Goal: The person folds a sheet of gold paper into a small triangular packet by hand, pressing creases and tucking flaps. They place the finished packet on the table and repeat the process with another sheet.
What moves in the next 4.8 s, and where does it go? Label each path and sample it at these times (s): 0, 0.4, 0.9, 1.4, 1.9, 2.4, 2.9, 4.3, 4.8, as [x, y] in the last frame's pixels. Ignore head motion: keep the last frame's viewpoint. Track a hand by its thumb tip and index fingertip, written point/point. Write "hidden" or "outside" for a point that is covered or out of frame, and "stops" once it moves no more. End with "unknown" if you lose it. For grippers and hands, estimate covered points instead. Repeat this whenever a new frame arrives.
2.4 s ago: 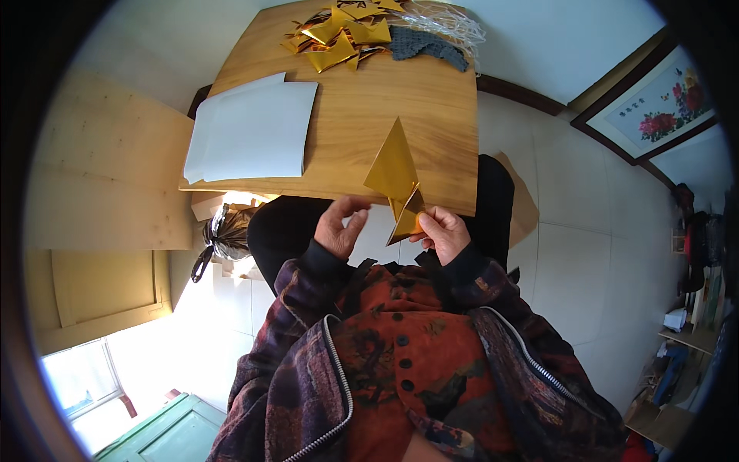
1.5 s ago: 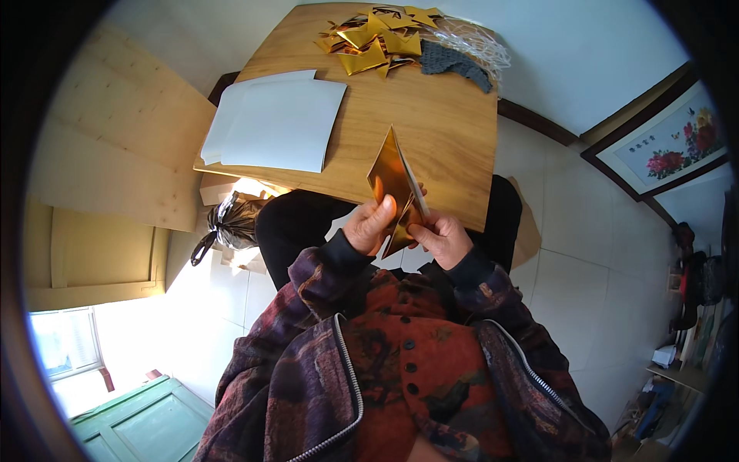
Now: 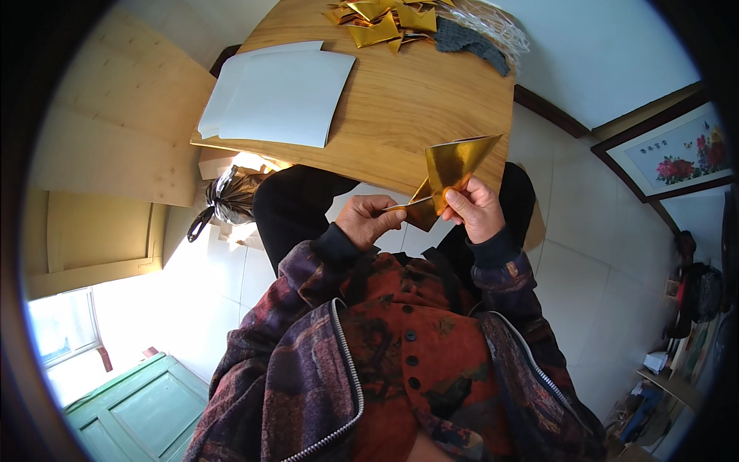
left hand: [405, 216]/[398, 225] [404, 204]/[400, 209] [403, 143]/[412, 124] [427, 171]/[444, 139] [427, 186]/[445, 132] [427, 188]/[439, 134] [424, 187]/[436, 143] [412, 182]/[439, 145] [410, 182]/[436, 148]
right hand: [446, 190]/[445, 193] [448, 187]/[445, 189] [458, 165]/[457, 156] [462, 194]/[451, 174] [441, 168]/[447, 132] [450, 200]/[445, 170] [454, 217]/[445, 192] [458, 178]/[461, 178] [455, 177]/[460, 178]

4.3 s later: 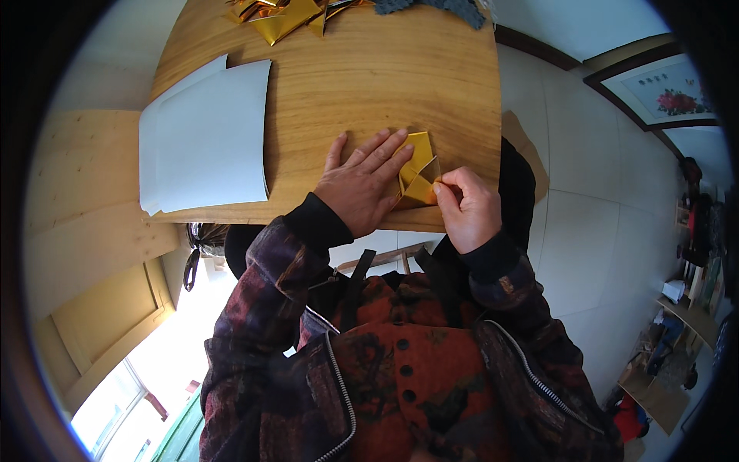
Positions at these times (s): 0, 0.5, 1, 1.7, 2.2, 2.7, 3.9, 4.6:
left hand: [386, 198]/[408, 145] [383, 198]/[405, 149] [396, 181]/[425, 155] [398, 179]/[425, 151] [402, 176]/[428, 149] [399, 175]/[425, 149] [397, 180]/[424, 151] [398, 163]/[418, 144]
right hand: [440, 183]/[444, 183] [437, 182]/[444, 182] [432, 182]/[443, 182] [405, 247]/[401, 199] [410, 241]/[408, 198] [404, 244]/[400, 199] [403, 240]/[396, 197] [400, 244]/[406, 192]

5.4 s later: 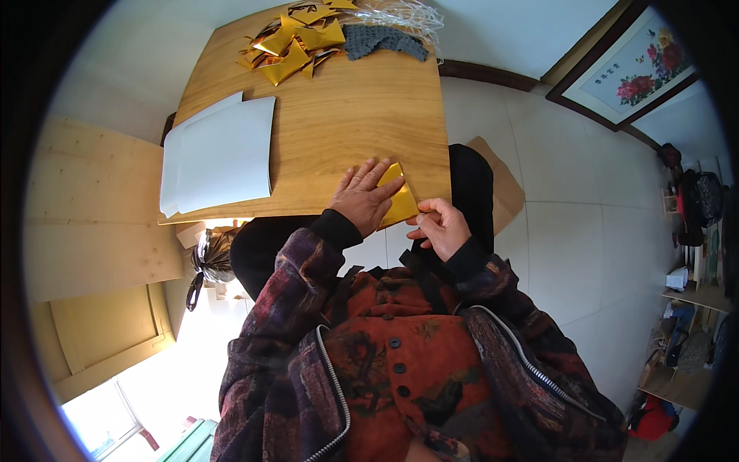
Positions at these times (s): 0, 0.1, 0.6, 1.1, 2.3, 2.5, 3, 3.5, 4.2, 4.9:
folded gold paper packet: [397, 196] [397, 196] [398, 197] [400, 206] [362, 231] [362, 232] [362, 235] [370, 219] [365, 204] [371, 166]
right hand: [418, 215]/[417, 207] [418, 212]/[416, 209] [418, 207]/[418, 214] [413, 209]/[416, 207] [386, 235]/[388, 230] [385, 231]/[385, 226] [385, 229]/[390, 235] [384, 210]/[390, 212] [392, 194]/[398, 210] [377, 200]/[386, 146]

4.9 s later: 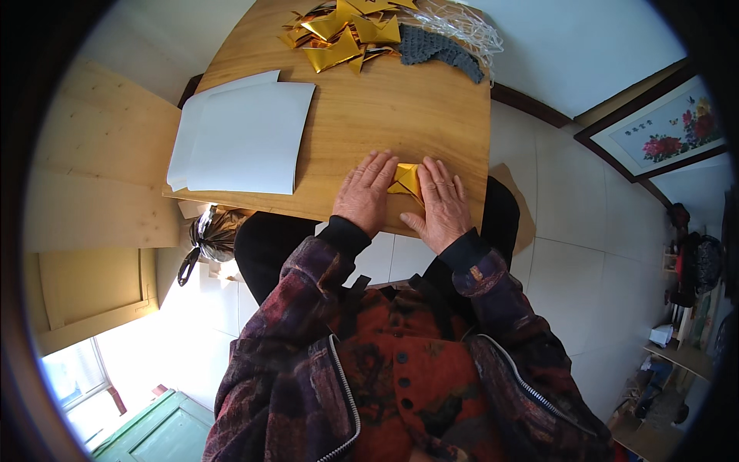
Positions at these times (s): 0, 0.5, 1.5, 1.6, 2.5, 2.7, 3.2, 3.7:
left hand: [385, 190]/[393, 159] [406, 216]/[413, 173] [408, 211]/[413, 174] stops
right hand: [402, 216]/[423, 164] [396, 232]/[420, 172] [399, 222]/[421, 169] [403, 222]/[422, 168] [414, 235]/[431, 188] [411, 238]/[429, 189] stops

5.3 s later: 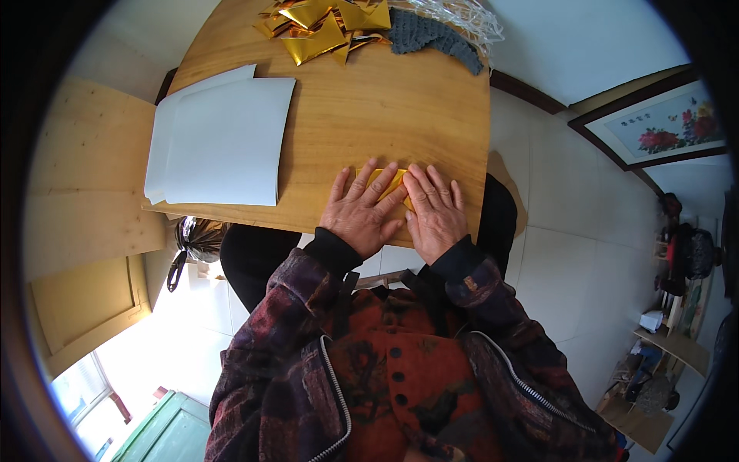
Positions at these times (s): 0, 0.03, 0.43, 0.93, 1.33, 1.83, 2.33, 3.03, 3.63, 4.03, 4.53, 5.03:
folded gold paper packet: [393, 185] [393, 184] [388, 177] [387, 178] [393, 174] [392, 171] [379, 189] [366, 132] [316, 42] stops
left hand: [396, 222]/[405, 186] [395, 221]/[405, 185] [411, 244]/[398, 188] [392, 226]/[398, 191] [385, 220]/[395, 184] [378, 218]/[393, 179] [375, 238]/[389, 198] [344, 268]/[339, 256] [349, 277]/[346, 263] [348, 279]/[345, 264] [245, 205]/[244, 182] [238, 191]/[239, 185]
right hand: [410, 213]/[409, 176] [410, 213]/[409, 176] [412, 210]/[409, 174] [400, 225]/[405, 177] [391, 249]/[408, 191] [408, 277]/[422, 237] [388, 243]/[399, 189] [379, 126]/[382, 127] [297, 185]/[300, 153] [290, 195]/[281, 164] [284, 184]/[277, 148] [282, 171]/[281, 143]

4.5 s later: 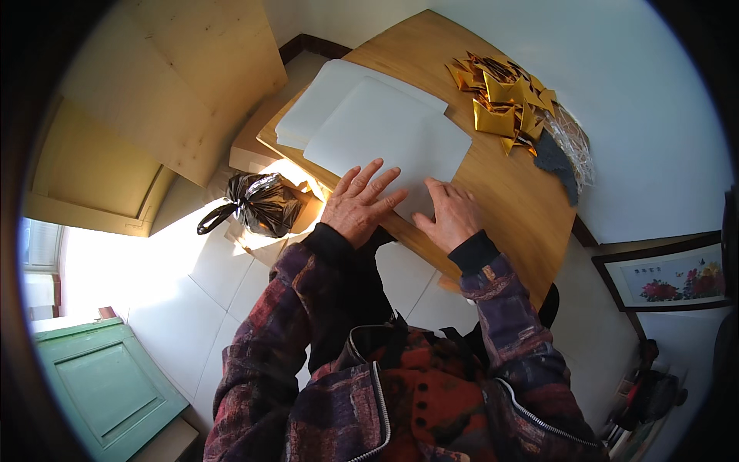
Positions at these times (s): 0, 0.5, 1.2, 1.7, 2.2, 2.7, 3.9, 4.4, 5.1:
gold sheet with white back: [389, 146] [394, 145] [494, 218] [519, 253] [507, 259] [504, 257] [500, 249] stops
left hand: [380, 209]/[398, 191] [378, 193]/[384, 189] [484, 265]/[495, 263] [438, 253]/[458, 246] [427, 260]/[448, 258] [442, 235]/[437, 234] [430, 210]/[426, 213] [430, 214]/[429, 209] [433, 217]/[437, 186]
right hand: [420, 213]/[431, 181] [432, 203]/[439, 181] [507, 274]/[520, 262] [512, 312]/[513, 310] [510, 313]/[513, 312] [537, 290]/[535, 292] [538, 279]/[543, 267] [539, 276]/[546, 264] [540, 275]/[548, 262]

